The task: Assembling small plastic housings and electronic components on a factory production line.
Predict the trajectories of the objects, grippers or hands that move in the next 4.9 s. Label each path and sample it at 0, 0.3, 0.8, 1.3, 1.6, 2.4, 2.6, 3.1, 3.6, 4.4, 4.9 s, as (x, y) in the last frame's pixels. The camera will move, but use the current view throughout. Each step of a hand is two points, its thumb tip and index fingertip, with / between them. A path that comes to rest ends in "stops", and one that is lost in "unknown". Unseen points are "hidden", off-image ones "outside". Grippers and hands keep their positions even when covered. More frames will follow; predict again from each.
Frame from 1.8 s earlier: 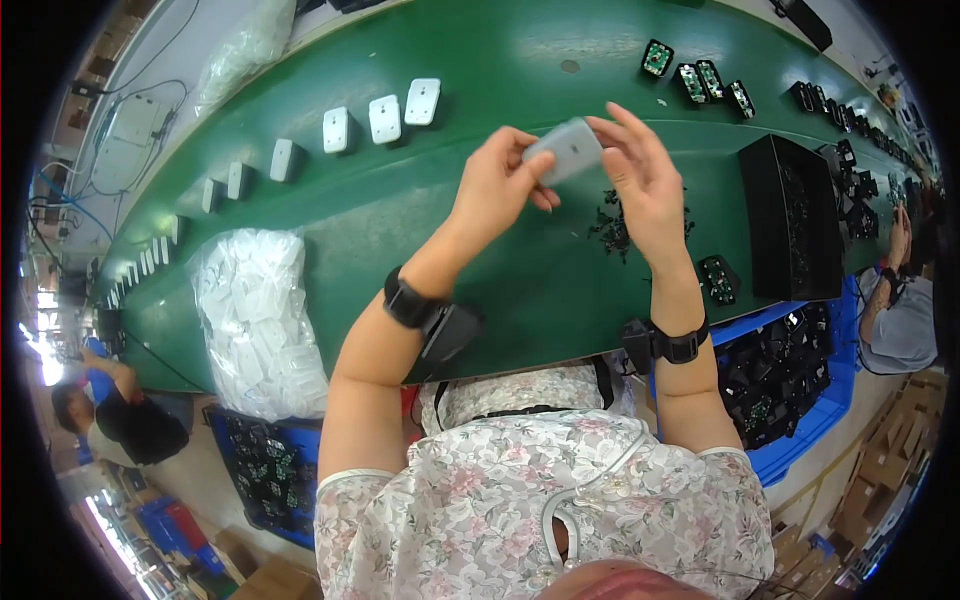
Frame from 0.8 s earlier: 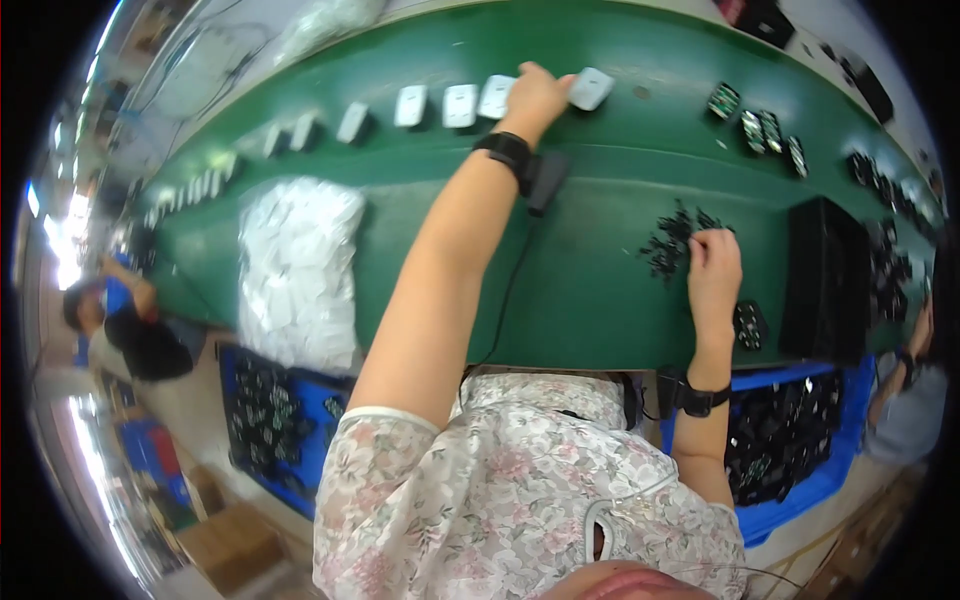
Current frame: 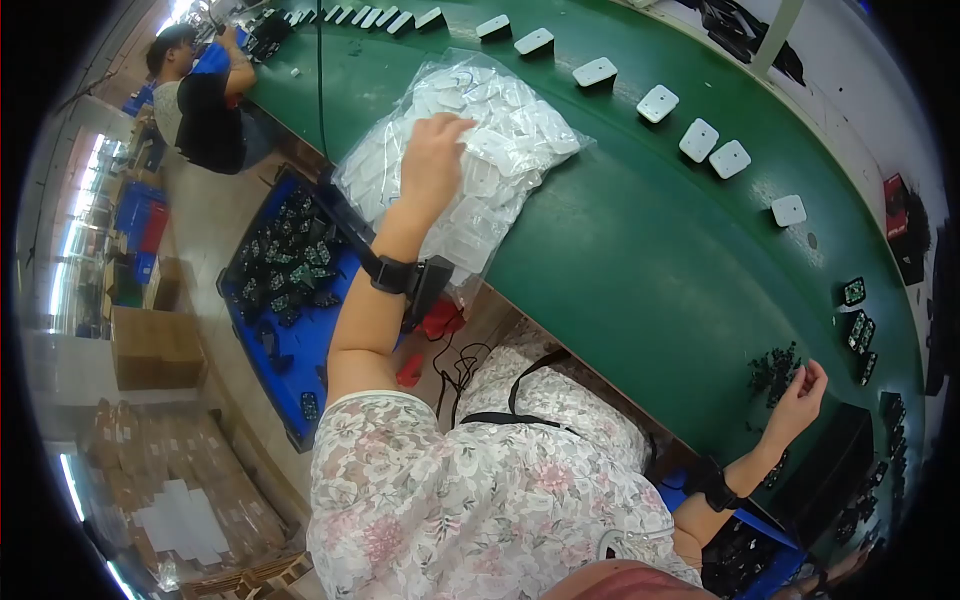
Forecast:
translucent white cover: hidden hidden hidden (743, 270) (744, 298) (754, 285) (753, 283) (752, 293) (747, 287) (723, 278) (731, 291)
black housing with circuit board: (854, 292) (854, 292) (854, 292) (854, 292) (854, 292) (854, 292) (854, 292) (854, 292) (854, 292) (810, 254) (743, 285)
small black plastic button: hidden (777, 337) (772, 289) (762, 282) (745, 290) (735, 289) (729, 290) (734, 297) (729, 279) (712, 275) hidden
left hand: (463, 142)/(467, 123) (485, 148)/(475, 121) (472, 130)/(451, 113) (729, 260)/(739, 240) (729, 290)/(747, 280) (725, 290)/(735, 274) (726, 291)/(732, 277) (729, 292)/(734, 282) (718, 265)/(722, 250) (701, 300)/(721, 257) (707, 271)/(743, 253)
right hand: (804, 365)/(808, 362) (786, 339)/(786, 327) (780, 293)/(776, 284) (768, 289)/(763, 287) (752, 299)/(750, 301) (742, 301)/(745, 306) (738, 300)/(742, 306) (738, 305)/(752, 295) (742, 291)/(751, 287) (807, 258)/(824, 241) (750, 310)/(768, 280)

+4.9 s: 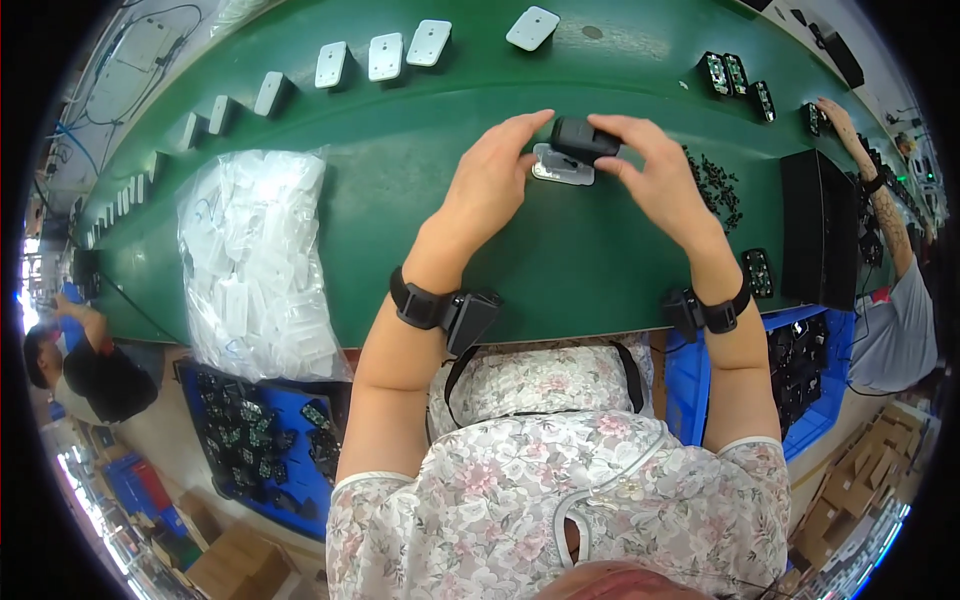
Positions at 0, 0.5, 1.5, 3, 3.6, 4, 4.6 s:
black device with white cover: (533, 28) (533, 28) (533, 28) (617, 157) (602, 161) (603, 163) (592, 167)
translucent white cover: (562, 167) (581, 126) (608, 64) (591, 38) stops
black housing with circuit board: (583, 139) (567, 167) hidden hidden hidden hidden hidden
left hand: (531, 161)/(551, 116) (515, 176)/(554, 147) (596, 66)/(581, 65) (593, 188)/(586, 131) (574, 179)/(570, 143) (578, 179)/(573, 144) (572, 164)/(574, 169)
right hand: (608, 158)/(602, 116) (590, 179)/(573, 141) (666, 110)/(662, 98) (597, 157)/(588, 127) (610, 168)/(594, 142) (611, 169)/(597, 144) (609, 156)/(588, 141)

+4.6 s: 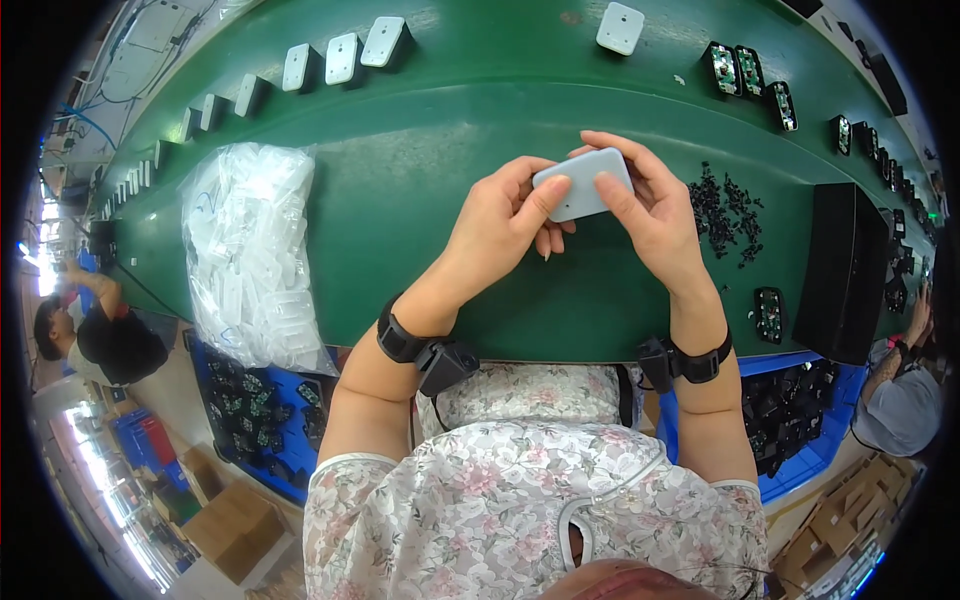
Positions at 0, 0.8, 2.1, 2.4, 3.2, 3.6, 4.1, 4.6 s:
black device with white cover: (582, 184) (493, 12) (448, 11) stops
translucent white cover: hidden hidden hidden hidden (574, 144) (579, 150) (568, 153) (582, 177)
small black plastic button: hidden hidden hidden (645, 160) (566, 152) (569, 161) (563, 166) hidden
left hand: (564, 177)/(570, 178) (480, 14)/(486, 27) (260, 260)/(251, 252) (250, 296)/(235, 266) (555, 149)/(562, 144) (558, 168)/(564, 160) (556, 170)/(556, 166) (564, 178)/(566, 175)
right hand: (606, 171)/(587, 149) (631, 150)/(629, 127) (682, 176)/(688, 176) (656, 157)/(659, 157) (587, 158)/(592, 154) (585, 166)/(592, 165) (575, 174)/(590, 168) (579, 184)/(596, 168)

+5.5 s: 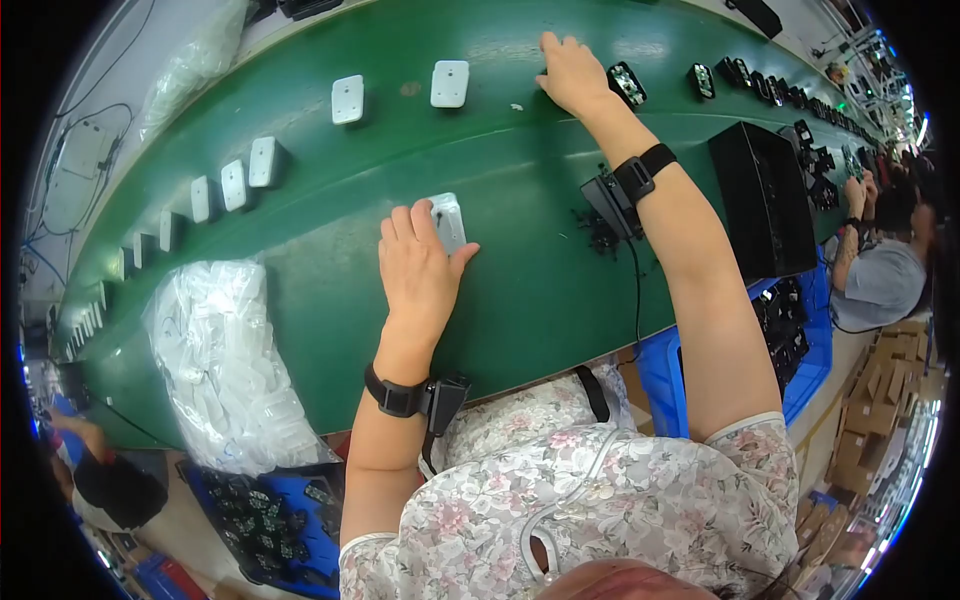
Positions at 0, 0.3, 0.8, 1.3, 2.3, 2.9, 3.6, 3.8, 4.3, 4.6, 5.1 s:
translucent white cover: (446, 223) (481, 219) (455, 225) (459, 161) (466, 80) (476, 84) stops
black housing with circuit board: (548, 110) (545, 118) (481, 218) (470, 228) hidden hidden hidden hidden hidden hidden hidden
small black plastic button: hidden hidden hidden hidden hidden hidden hidden hidden (504, 209) (507, 214) (433, 187)
left hand: (459, 244)/(425, 205) (455, 236)/(449, 194) (439, 221)/(447, 181) (440, 246)/(461, 203) (464, 79)/(458, 99) (454, 231)/(433, 214) (298, 389)/(287, 382) (222, 405)/(208, 397) (199, 393)/(188, 371) (190, 389)/(184, 372) (213, 258)/(203, 242)
right hand: (536, 74)/(548, 41) (540, 118)/(560, 90) (508, 220)/(494, 187) (496, 231)/(477, 203) (581, 241)/(592, 208) (592, 215)/(601, 211) (616, 181)/(623, 182) (607, 171)/(609, 172) (525, 209)/(532, 205) (517, 218)/(529, 214) (445, 199)/(453, 193)

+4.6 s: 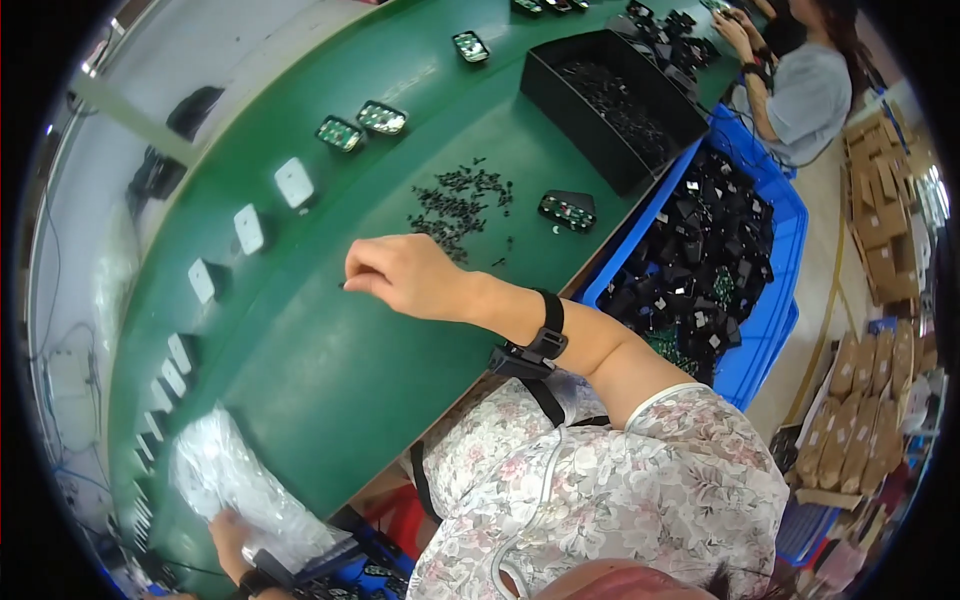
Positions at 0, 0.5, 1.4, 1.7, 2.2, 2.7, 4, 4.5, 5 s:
translucent white cover: hidden (207, 408) (309, 290) (305, 278) (300, 282) (296, 286) (320, 303) (321, 299) hidden
black housing with circuit board: (341, 133) (341, 133) (341, 133) (341, 133) (341, 133) (341, 133) (335, 174) (336, 242) (340, 282)
small black plastic button: (342, 285) (263, 307) (320, 287) (321, 289) (316, 289) (314, 289) hidden (338, 281) hidden
left hand: (241, 526)/(229, 514) (186, 419)/(176, 411) (323, 297)/(316, 287) (323, 295)/(316, 282) (317, 295)/(316, 293) (314, 295)/(312, 298) (359, 305)/(311, 294) (324, 311)/(301, 274) (318, 325)/(320, 283)
right hand: (351, 283)/(360, 274) (275, 310)/(282, 301) (329, 279)/(334, 277) (332, 280)/(337, 275) (329, 281)/(332, 276) (327, 274)/(326, 248) (329, 184)/(318, 149) (353, 244)/(326, 225) (354, 277)/(327, 266)

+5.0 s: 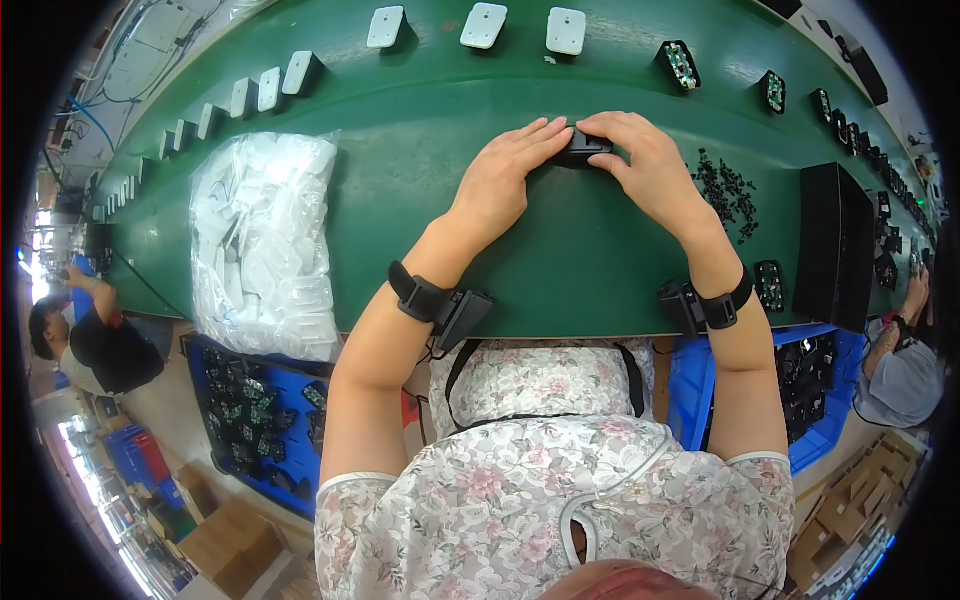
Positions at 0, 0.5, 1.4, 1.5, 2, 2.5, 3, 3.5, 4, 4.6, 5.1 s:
black device with white cover: (387, 27) (387, 27) (387, 27) (387, 27) (380, 31) (568, 149) (579, 152) (586, 157) (384, 44) (371, 41) (357, 38)
translucent white cover: hidden hidden (331, 62) (337, 59) (312, 69) stops
left hand: (523, 159)/(568, 130) (564, 167)/(569, 119) (331, 68)/(327, 84) (331, 64)/(311, 78) (392, 33)/(360, 13) (547, 165)/(585, 81) (576, 148)/(570, 114) (579, 151)/(568, 125) (372, 44)/(381, 52) (366, 43)/(370, 64) (217, 182)/(220, 191)
right hand: (599, 157)/(588, 125) (602, 138)/(587, 110) (619, 182)/(605, 171) (616, 184)/(602, 173) (620, 174)/(606, 165) (581, 148)/(591, 99) (607, 144)/(602, 111) (610, 150)/(603, 125) (637, 121)/(622, 101) (692, 105)/(684, 98) (719, 217)/(732, 196)

